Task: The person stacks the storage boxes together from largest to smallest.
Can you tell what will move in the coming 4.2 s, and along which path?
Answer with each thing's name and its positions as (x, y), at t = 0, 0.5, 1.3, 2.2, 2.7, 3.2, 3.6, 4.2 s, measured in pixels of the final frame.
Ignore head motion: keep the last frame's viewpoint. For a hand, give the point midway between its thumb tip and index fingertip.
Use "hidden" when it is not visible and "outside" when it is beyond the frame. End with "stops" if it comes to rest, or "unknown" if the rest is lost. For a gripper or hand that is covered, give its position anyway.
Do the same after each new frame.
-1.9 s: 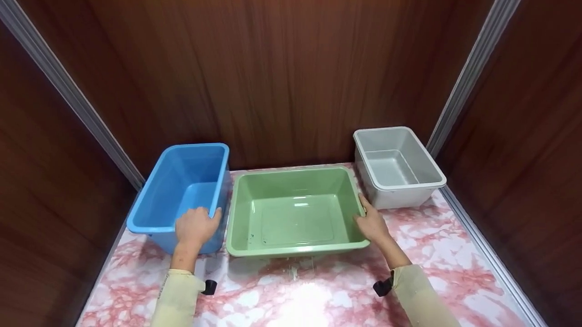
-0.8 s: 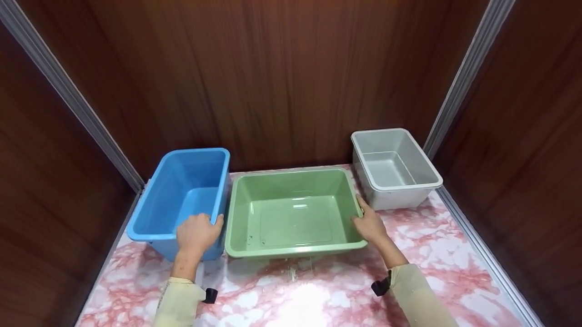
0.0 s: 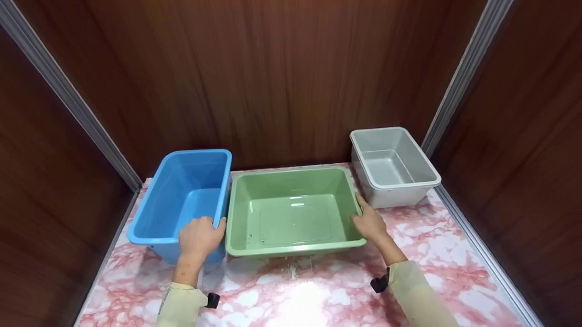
left hand: (223, 223) (225, 223) (223, 228) (224, 231) (223, 232) (224, 232) (224, 232) (208, 223)

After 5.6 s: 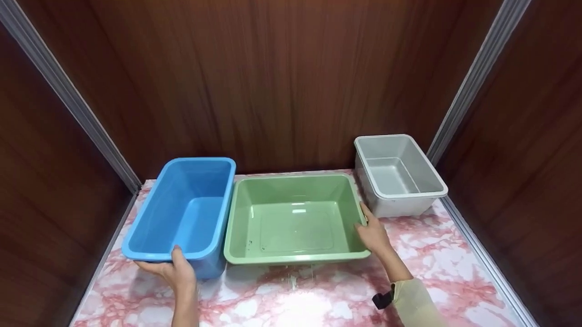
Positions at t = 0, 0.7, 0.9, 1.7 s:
right hand: (363, 209) (363, 209) (364, 209) (343, 206)

